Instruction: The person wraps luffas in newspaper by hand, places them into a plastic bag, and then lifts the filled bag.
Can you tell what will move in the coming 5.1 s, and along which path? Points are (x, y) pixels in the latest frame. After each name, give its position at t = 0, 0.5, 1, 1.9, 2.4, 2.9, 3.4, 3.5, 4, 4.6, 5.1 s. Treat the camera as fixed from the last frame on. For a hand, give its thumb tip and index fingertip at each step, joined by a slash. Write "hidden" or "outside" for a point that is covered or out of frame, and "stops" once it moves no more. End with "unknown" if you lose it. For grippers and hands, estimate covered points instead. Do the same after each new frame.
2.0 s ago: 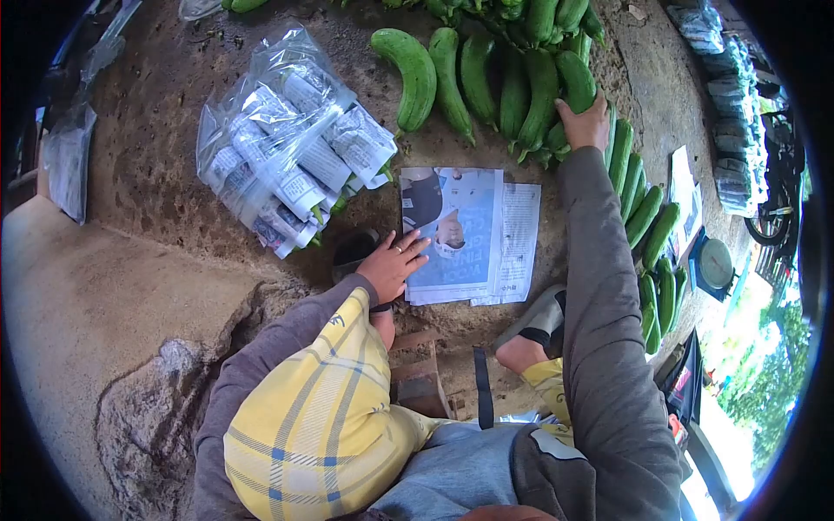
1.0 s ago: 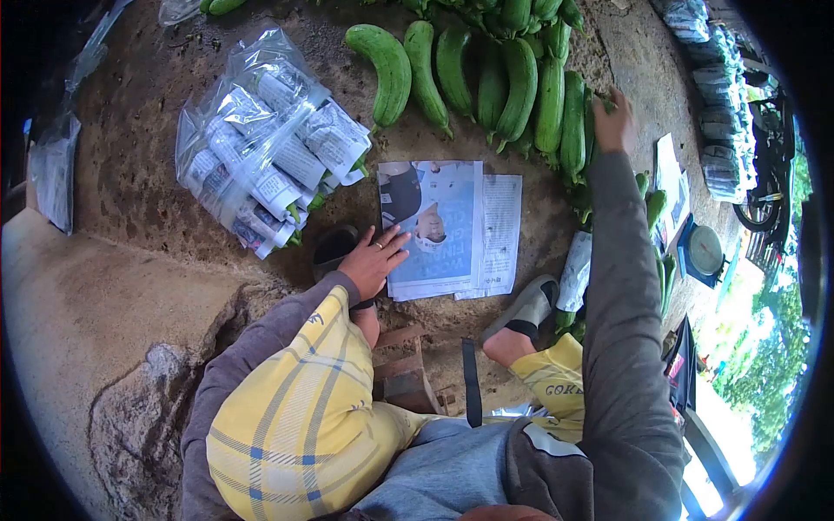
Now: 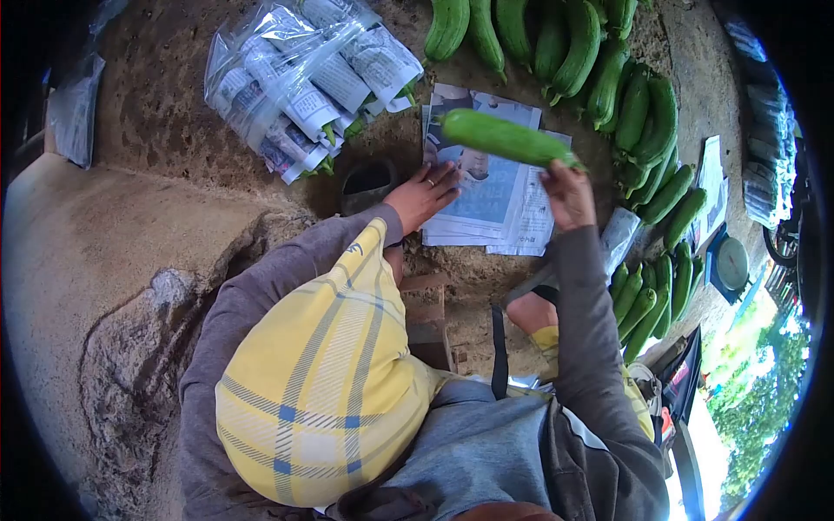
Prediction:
straight light green luffa: (506, 138) (478, 153) (478, 153) (463, 189) (469, 176) (441, 165) (443, 188) (440, 177) (429, 156) (382, 110) (326, 79)
newspaper sheet with blue portrait: (480, 163) (480, 163) (479, 166) (475, 166) (477, 163) (438, 161) (440, 186) (438, 177) (429, 157) (380, 110) (324, 79)
clear plastic bag of wrapped luffas: (305, 76) (305, 76) (305, 76) (305, 76) (305, 76) (305, 76) (305, 76) (305, 76) (305, 76) (302, 55) (289, 60)
left hand: (425, 217)/(457, 187) (429, 208)/(446, 199) (427, 218)/(439, 203) (433, 215)/(438, 210) (445, 174)/(443, 158) (455, 173)/(461, 159) (444, 155)/(461, 132) (440, 145)/(450, 122) (432, 97)/(434, 83) (300, 72)/(288, 61) (277, 72)/(279, 64)
right hand: (554, 163)/(557, 144) (527, 180)/(557, 160) (481, 234)/(481, 230) (479, 209)/(482, 174) (467, 207)/(464, 179) (435, 192)/(456, 163) (466, 181)/(458, 174) (462, 174)/(466, 169) (439, 198)/(434, 155) (403, 162)/(419, 103) (320, 121)/(335, 67)

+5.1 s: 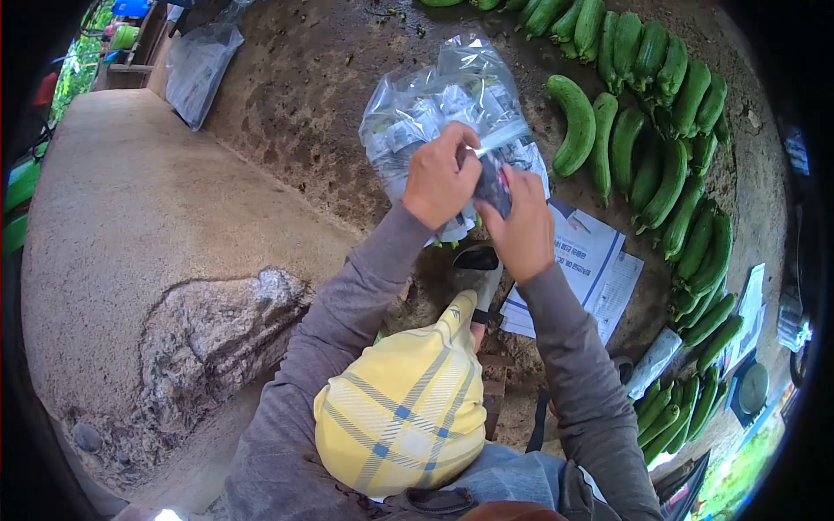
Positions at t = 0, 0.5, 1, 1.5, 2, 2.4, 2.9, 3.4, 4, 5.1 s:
straight light green luffa: (485, 169) (469, 147) (469, 155) stops
slightly curved green luffa: (670, 185) (670, 185) (670, 185) (672, 179) (572, 255) (575, 264) (575, 264) (568, 260) (571, 283) (571, 277)
newspaper sheet with blue portrait: (485, 169) (469, 147) (469, 155) stops
white newspaper sheet with blue border: (571, 267) (571, 267) (571, 267) (571, 267) (571, 267) (571, 267) (589, 279) (600, 279) (603, 279) (581, 267)
left hand: (465, 154)/(467, 148) (461, 166)/(461, 150) (520, 259)/(534, 253) (506, 322)/(536, 299) (516, 302)/(540, 291) (522, 299)/(540, 291) (518, 311)/(542, 295) (524, 305)/(531, 301) (542, 289)/(547, 286) (547, 297)/(548, 296)
right hand: (483, 207)/(507, 169) (473, 199)/(495, 155) (635, 202)/(649, 191) (653, 190)/(689, 184) (583, 287)/(595, 258) (544, 320)/(552, 296) (550, 321)/(554, 318) (569, 279)/(583, 255) (551, 335)/(559, 322) (552, 283)/(569, 254)

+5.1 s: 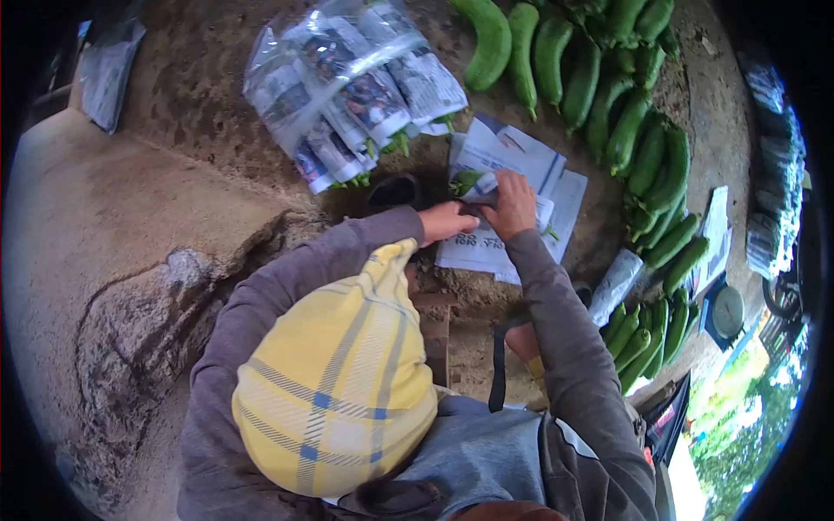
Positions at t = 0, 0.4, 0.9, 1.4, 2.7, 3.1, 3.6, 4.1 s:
slightly curved green luffa: (502, 199) (477, 196) (493, 189) (503, 125) (417, 93) (430, 110) (419, 108) (407, 89)
white newspaper sheet with blue border: (504, 185) (477, 193) (496, 189) (503, 125) (416, 93) (430, 110) (419, 108) (407, 89)
left hand: (477, 225)/(480, 223) (476, 198)/(484, 184) (501, 167)/(504, 152) (446, 105)/(444, 74) (357, 64)/(350, 53) (373, 55)/(365, 41) (360, 67)/(352, 62) (352, 70)/(345, 51)
right hand: (482, 208)/(496, 175) (473, 204)/(487, 189) (537, 186)/(532, 169) (500, 168)/(511, 123) (428, 116)/(430, 86) (434, 102)/(419, 89) (420, 118)/(427, 81) (417, 128)/(444, 73)

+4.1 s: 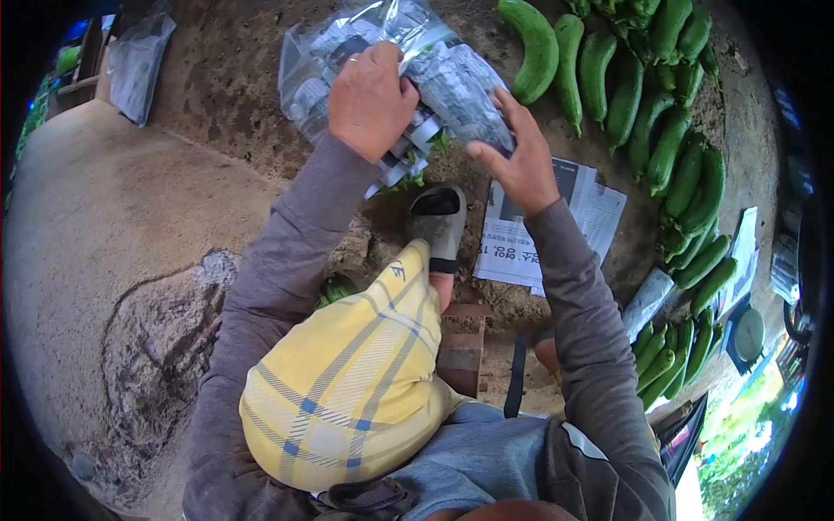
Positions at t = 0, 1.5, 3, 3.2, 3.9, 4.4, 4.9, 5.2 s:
slightly curved green luffa: (460, 102) (480, 146) (380, 127) (350, 103) (354, 112) stops
dark green luffa: (623, 100) (623, 100) (623, 100) (623, 100) (623, 100) (623, 100) (629, 85) (625, 89)
white newspaper sheet with blue border: (460, 102) (480, 146) (380, 127) (350, 103) (354, 112) stops
clear plastic bag of wrapped luffas: (380, 85) (365, 81) (364, 94) (364, 88) (376, 90) stops
left hand: (403, 78)/(397, 59) (333, 103)/(340, 110) (358, 133)/(353, 134) (371, 139)/(364, 138) (349, 37)/(346, 21) (368, 50)/(352, 18) (484, 262)/(512, 230) (476, 259)/(517, 227)
right hand: (470, 144)/(498, 88) (512, 198)/(509, 159) (437, 185)/(450, 155) (399, 159)/(414, 128) (452, 169)/(452, 160) (648, 131)/(650, 127) (610, 107)/(639, 108) (607, 101)/(643, 100)

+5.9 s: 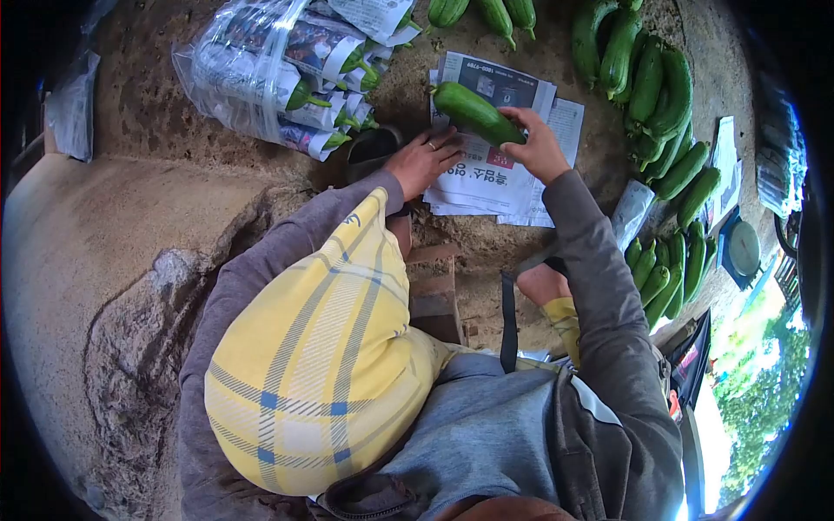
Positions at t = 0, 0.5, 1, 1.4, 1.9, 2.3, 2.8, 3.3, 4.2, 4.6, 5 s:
dark green luffa: (478, 113) (480, 121) (480, 121) (476, 119) (474, 151) (471, 145) (469, 122) (457, 140) (443, 21) (348, 7) (346, 11)
newspaper sheet with black and red advert: (485, 138) (485, 138) (485, 136) (486, 133) (486, 128) (485, 119) (480, 106) (463, 130) (443, 19) (347, 5) (344, 10)
clear plastic bag of wrapped luffas: (279, 60) (279, 60) (279, 60) (279, 60) (279, 60) (279, 60) (279, 60) (279, 60) (273, 47) (268, 50) (258, 46)
left hand: (426, 179)/(461, 152) (436, 170)/(462, 154) (434, 199)/(461, 167) (441, 186)/(448, 180) (447, 180)/(455, 173) (458, 145)/(462, 136) (462, 150)/(461, 146) (460, 115)/(466, 103) (305, 8)/(272, 5) outside outside
right hand: (504, 148)/(500, 112) (469, 213)/(463, 190) (471, 190)/(469, 182) (486, 138)/(488, 105) (490, 170)/(489, 136) (466, 187)/(464, 166) (472, 143)/(482, 113) (504, 115)/(524, 88) (480, 71)/(480, 10) (409, 34)/outside (372, 39)/outside

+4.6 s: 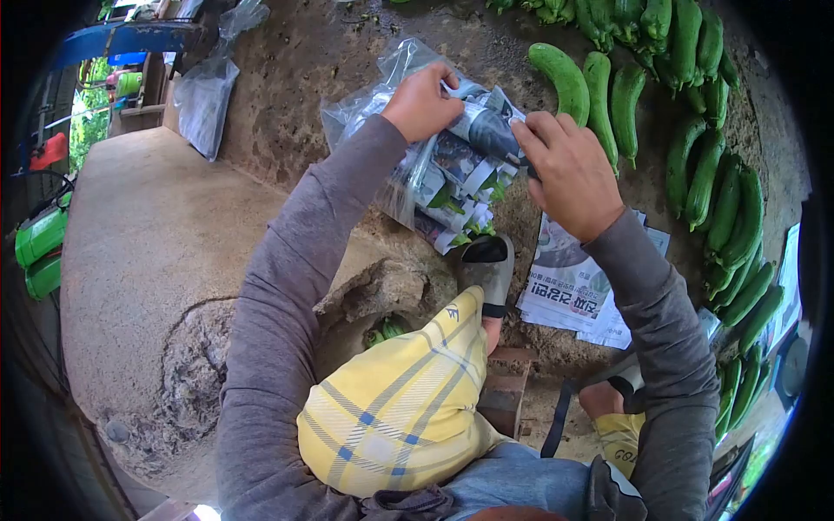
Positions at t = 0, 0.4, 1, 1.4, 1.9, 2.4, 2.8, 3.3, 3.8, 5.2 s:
dark green luffa: (493, 135) (489, 138) (496, 153) (475, 133) (459, 127) (462, 126) (462, 126) (462, 126) hidden hidden
newspaper sheet with black and red advert: (493, 135) (489, 137) (496, 153) (474, 133) (459, 127) (462, 126) (462, 126) (462, 126) hidden hidden
left hand: (457, 105)/(449, 90) (459, 103)/(454, 95) (460, 109)/(451, 107) (467, 110)/(461, 108) (470, 112)/(464, 110) (429, 98)/(404, 71) (441, 107)/(403, 71) (445, 107)/(400, 68) (408, 232)/(394, 219) (399, 230)/(392, 211)
right hand: (537, 173)/(520, 127) (508, 171)/(510, 120) (521, 203)/(538, 159) (492, 145)/(488, 144) (487, 165)/(499, 130) (527, 122)/(537, 101) (557, 92)/(542, 86) (510, 79)/(496, 83) (618, 234)/(608, 227) (493, 101)/(494, 98)

